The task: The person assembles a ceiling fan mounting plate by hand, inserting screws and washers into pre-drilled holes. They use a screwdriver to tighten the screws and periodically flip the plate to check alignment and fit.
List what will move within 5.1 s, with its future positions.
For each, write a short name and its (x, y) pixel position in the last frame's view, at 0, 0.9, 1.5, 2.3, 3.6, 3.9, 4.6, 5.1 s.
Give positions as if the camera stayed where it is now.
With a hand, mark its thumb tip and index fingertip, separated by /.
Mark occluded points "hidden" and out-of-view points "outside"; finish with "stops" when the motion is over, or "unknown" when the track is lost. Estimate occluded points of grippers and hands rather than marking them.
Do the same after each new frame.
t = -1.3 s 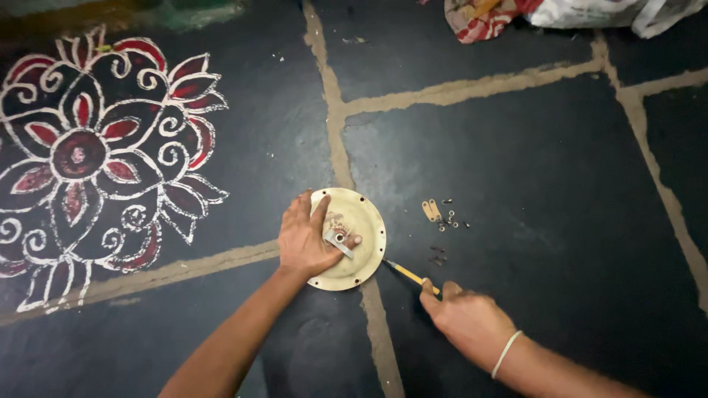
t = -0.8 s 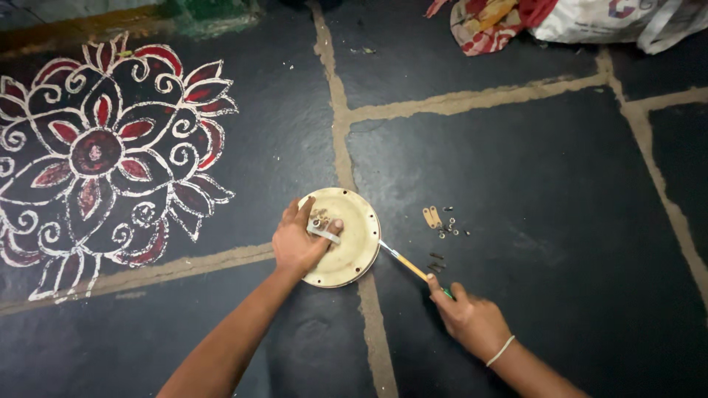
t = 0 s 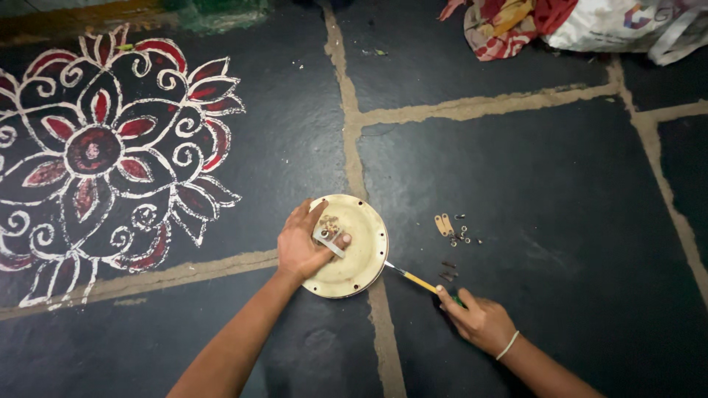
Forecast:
cream round ceiling fan motor housing: (341, 247) (341, 245) (335, 239) (334, 235) (304, 225) (298, 225) (317, 232) (326, 232)
yellow screwdriver with green handle: (430, 287) (429, 291) (427, 286) (417, 285) (387, 269) (380, 265) (408, 285) (437, 298)
left hand: (349, 239)/(324, 203) (354, 238)/(324, 203) (341, 226)/(314, 196) (336, 230)/(311, 196) (278, 205)/(280, 189) (271, 206)/(277, 189) (329, 225)/(297, 192) (350, 231)/(305, 191)
right hand: (445, 311)/(437, 287) (451, 321)/(431, 291) (430, 298)/(440, 289) (422, 297)/(427, 296) (389, 280)/(394, 281) (382, 277)/(389, 279) (409, 298)/(415, 299) (440, 316)/(449, 315)

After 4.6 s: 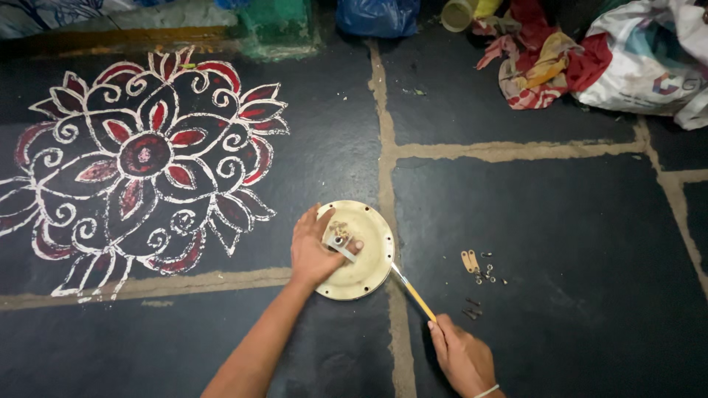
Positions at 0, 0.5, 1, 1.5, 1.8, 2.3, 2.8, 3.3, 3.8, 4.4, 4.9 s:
cream round ceiling fan motor housing: (348, 250) (356, 251) (384, 280) (373, 287) (385, 296) (405, 285) (441, 267) (467, 281) (442, 273) (442, 272) (448, 278)
yellow screwdriver with green handle: (428, 313) (456, 332) (452, 339) (462, 346) (469, 350) (481, 358) stops
left hand: (360, 245)/(333, 210) (380, 253)/(341, 211) (392, 302)/(375, 241) (341, 282)/(325, 256) (350, 279)/(349, 272) (394, 274)/(387, 248) (450, 257)/(446, 230) (476, 284)/(481, 259) (438, 267)/(445, 243) (440, 261)/(447, 239) (445, 262)/(459, 246)
right hand: (432, 325)/(437, 327) (460, 348)/(469, 347) (445, 346)/(459, 331) (356, 286)/(372, 270) (393, 287)/(396, 279) (452, 266)/(434, 276) (469, 268)/(454, 273) (455, 303)/(444, 311) (440, 296)/(443, 302) (460, 283)/(439, 298) (463, 300)/(425, 315)

